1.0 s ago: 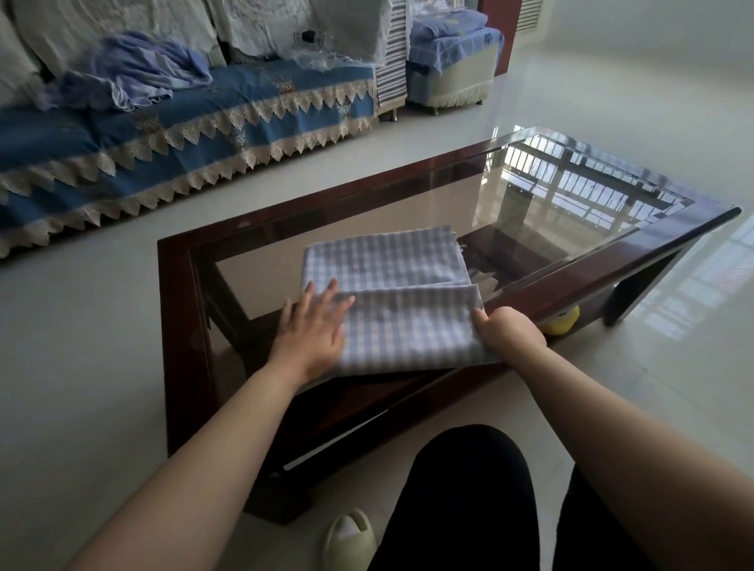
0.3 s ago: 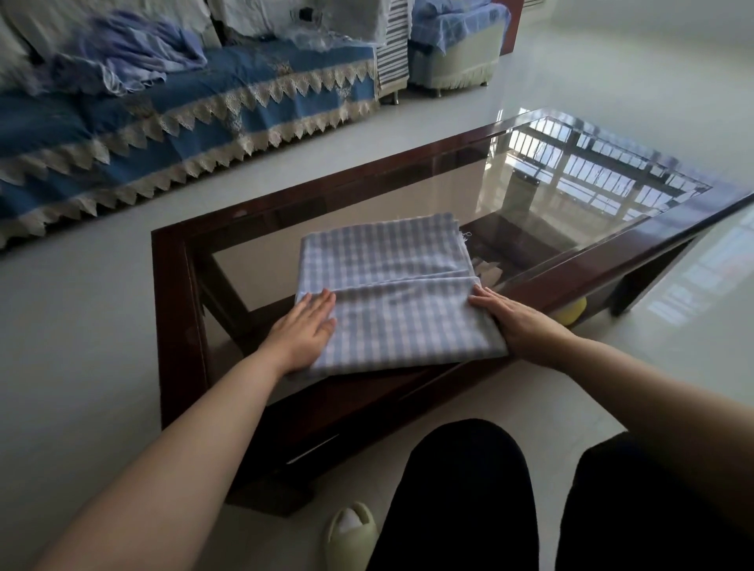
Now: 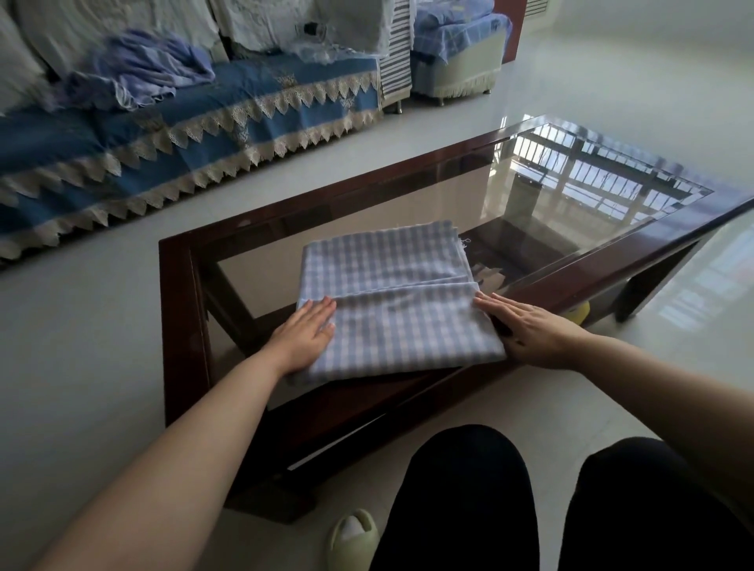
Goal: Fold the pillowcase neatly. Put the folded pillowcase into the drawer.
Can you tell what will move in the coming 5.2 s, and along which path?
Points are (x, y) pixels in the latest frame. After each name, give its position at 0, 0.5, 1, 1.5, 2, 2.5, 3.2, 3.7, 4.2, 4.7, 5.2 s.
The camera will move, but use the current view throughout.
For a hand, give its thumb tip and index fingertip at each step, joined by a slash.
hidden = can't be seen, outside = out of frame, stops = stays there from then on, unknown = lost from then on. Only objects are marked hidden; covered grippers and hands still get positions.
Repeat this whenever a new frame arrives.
lavender checked pillowcase: (397, 301) (393, 298) (410, 290) (410, 304) (463, 335) outside outside outside outside outside outside
left hand: (331, 323)/(330, 301) (336, 321)/(334, 303) (314, 284)/(335, 305) (322, 300)/(310, 295) (417, 314)/(377, 296) (669, 435)/(689, 385) outside outside outside outside outside
right hand: (493, 336)/(475, 292) (492, 328)/(469, 307) (516, 260)/(506, 282) (486, 277)/(515, 282) (540, 336)/(539, 337) outside outside outside outside outside outside

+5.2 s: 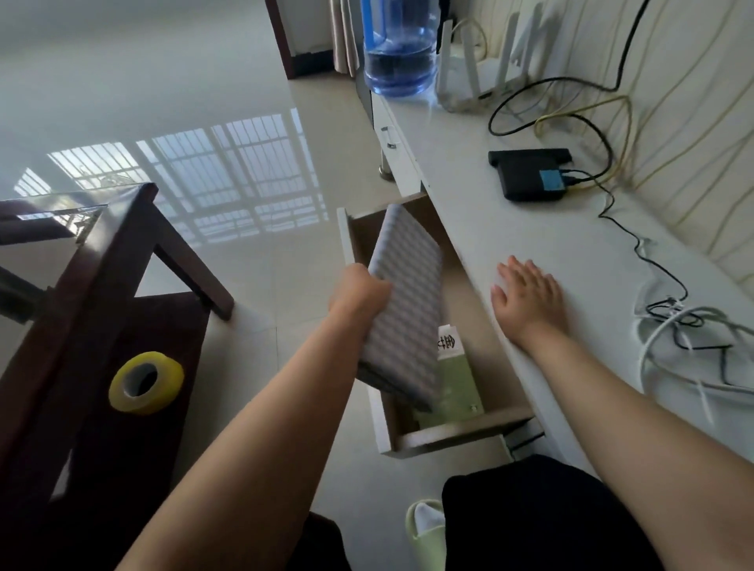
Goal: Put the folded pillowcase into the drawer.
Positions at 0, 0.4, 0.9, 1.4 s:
lavender checked pillowcase: (403, 306) (461, 303) (475, 320) (475, 320)
left hand: (381, 282)/(372, 283) (451, 286)/(454, 299) (366, 313)/(340, 322) (379, 309)/(391, 326)

